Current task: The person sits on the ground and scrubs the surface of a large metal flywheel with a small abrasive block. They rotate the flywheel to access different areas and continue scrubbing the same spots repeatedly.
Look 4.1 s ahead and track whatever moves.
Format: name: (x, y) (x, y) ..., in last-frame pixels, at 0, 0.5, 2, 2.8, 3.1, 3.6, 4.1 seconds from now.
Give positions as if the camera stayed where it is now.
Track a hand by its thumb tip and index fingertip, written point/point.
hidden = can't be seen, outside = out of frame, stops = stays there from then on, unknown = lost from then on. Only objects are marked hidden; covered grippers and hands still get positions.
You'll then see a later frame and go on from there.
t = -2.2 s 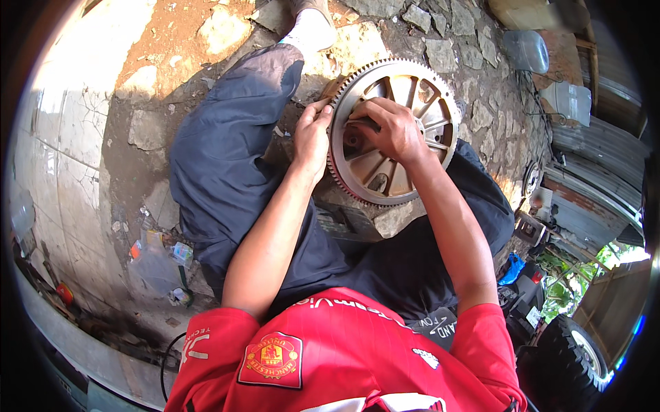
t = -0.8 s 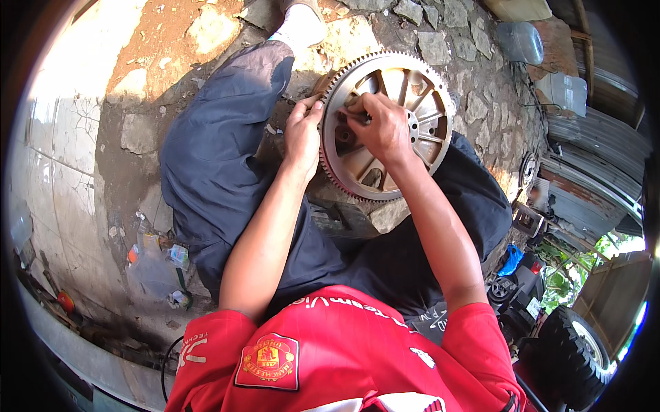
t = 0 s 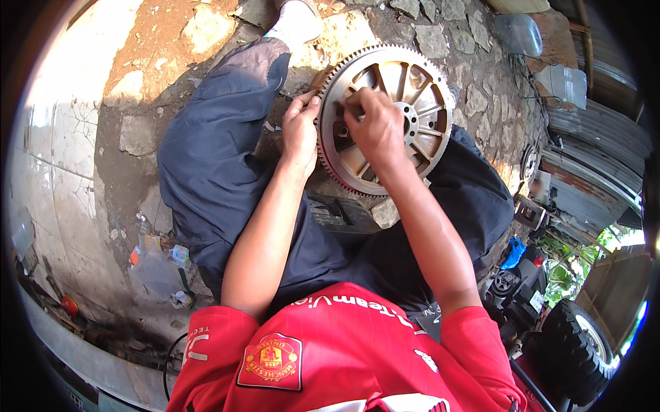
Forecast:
small brown abrasive block: (353, 107) (350, 106) (389, 136) (355, 150) (360, 145) (348, 140) (355, 102)
left hand: (315, 96)/(323, 90) (315, 96)/(324, 89) (306, 95)/(313, 87) (346, 136)/(348, 130) (350, 138)/(348, 124) (350, 145)/(347, 133) (295, 79)/(298, 86)
right hand: (345, 109)/(355, 103) (346, 115)/(355, 107) (380, 136)/(382, 134) (364, 157)/(365, 146) (367, 158)/(372, 135) (363, 146)/(357, 130) (352, 105)/(354, 92)

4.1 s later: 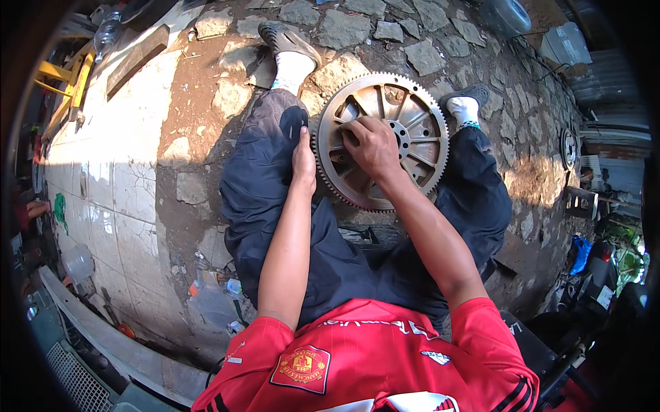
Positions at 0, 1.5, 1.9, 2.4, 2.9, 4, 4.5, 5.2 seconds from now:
small brown abrasive block: (349, 134) (350, 131) (352, 131) (347, 128) (347, 132) (346, 132) (351, 130) (359, 124)
left hand: (301, 127)/(311, 133) (309, 129)/(323, 135) (308, 127)/(322, 133) (308, 128)/(322, 133) (311, 126)/(318, 135) (307, 127)/(325, 132) stops
right hand: (347, 137)/(345, 126) (349, 133)/(349, 126) (350, 131)/(349, 127) (344, 131)/(342, 125) (344, 136)/(346, 129) (337, 130)/(344, 124) (341, 133)/(346, 128) (349, 122)/(356, 119)

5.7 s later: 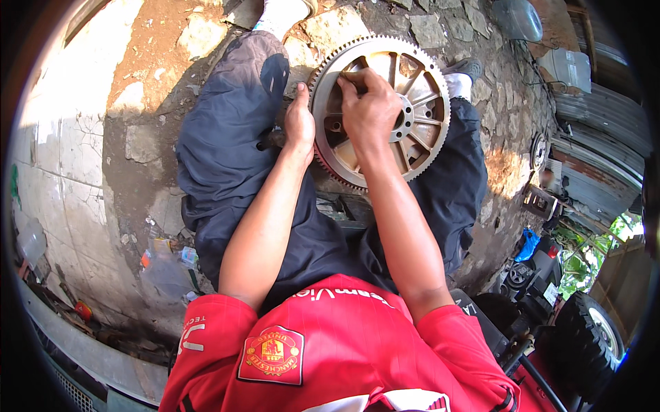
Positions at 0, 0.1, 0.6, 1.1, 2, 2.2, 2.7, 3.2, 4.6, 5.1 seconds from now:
small brown abrasive block: (354, 81) (367, 96) (394, 97) (360, 89) (368, 94) (396, 129) (358, 157) (332, 135) (328, 157) (330, 138)
left hand: (301, 79)/(312, 88) (295, 82)/(314, 91) (301, 80)/(305, 92) (299, 82)/(311, 92) (289, 82)/(301, 90) (284, 79)/(293, 81) (360, 158)/(346, 141) (339, 140)/(335, 137) (335, 156)/(331, 152) (336, 143)/(329, 138)
right hand: (344, 81)/(352, 79) (358, 95)/(366, 92) (380, 96)/(385, 88) (353, 91)/(359, 85) (362, 100)/(360, 92) (390, 131)/(391, 119) (362, 166)/(367, 147) (409, 139)/(407, 127) (443, 96)/(430, 97) (435, 93)/(426, 94)

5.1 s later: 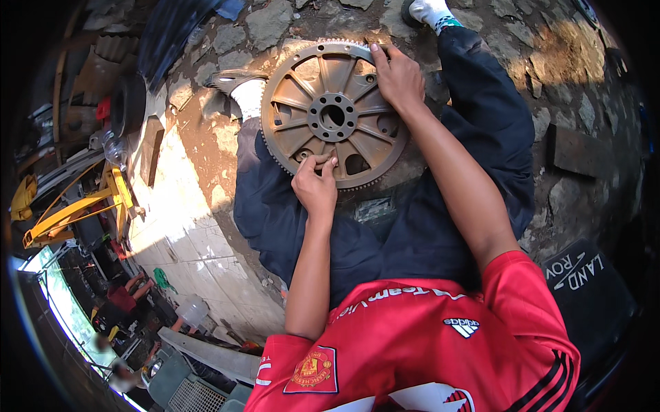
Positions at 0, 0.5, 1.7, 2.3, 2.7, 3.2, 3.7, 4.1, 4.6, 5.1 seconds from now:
small brown abrasive block: (324, 160) (327, 174) (324, 154) (325, 158) (327, 152) (332, 170) (328, 153) (329, 152) (332, 169) (328, 149)

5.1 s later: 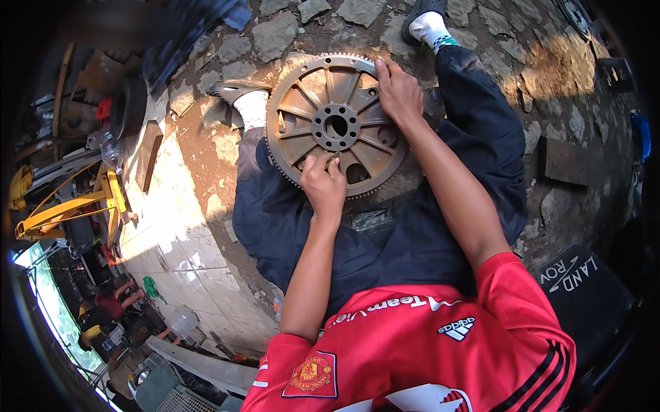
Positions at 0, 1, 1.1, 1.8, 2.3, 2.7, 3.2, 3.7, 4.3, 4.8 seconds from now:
small brown abrasive block: (330, 159) (329, 163) (330, 165) (331, 161) (332, 177) (328, 166) (333, 175) (334, 163) (336, 176) (331, 160)

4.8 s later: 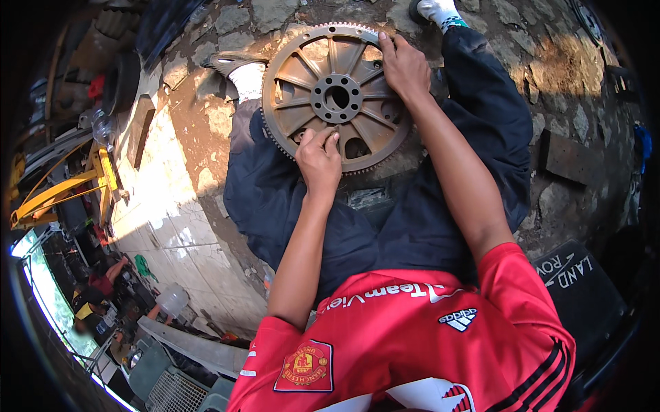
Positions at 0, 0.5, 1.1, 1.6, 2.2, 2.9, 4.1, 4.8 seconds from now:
small brown abrasive block: (329, 134) (330, 148) (327, 134) (328, 133) (329, 139) (330, 145) (323, 130) (327, 149)
left hand: (333, 138)/(331, 130) (335, 146)/(332, 139) (336, 136)/(329, 131) (333, 137)/(329, 130) (333, 142)/(330, 136) (334, 148)/(332, 140) (327, 142)/(330, 132) (328, 156)/(334, 147)

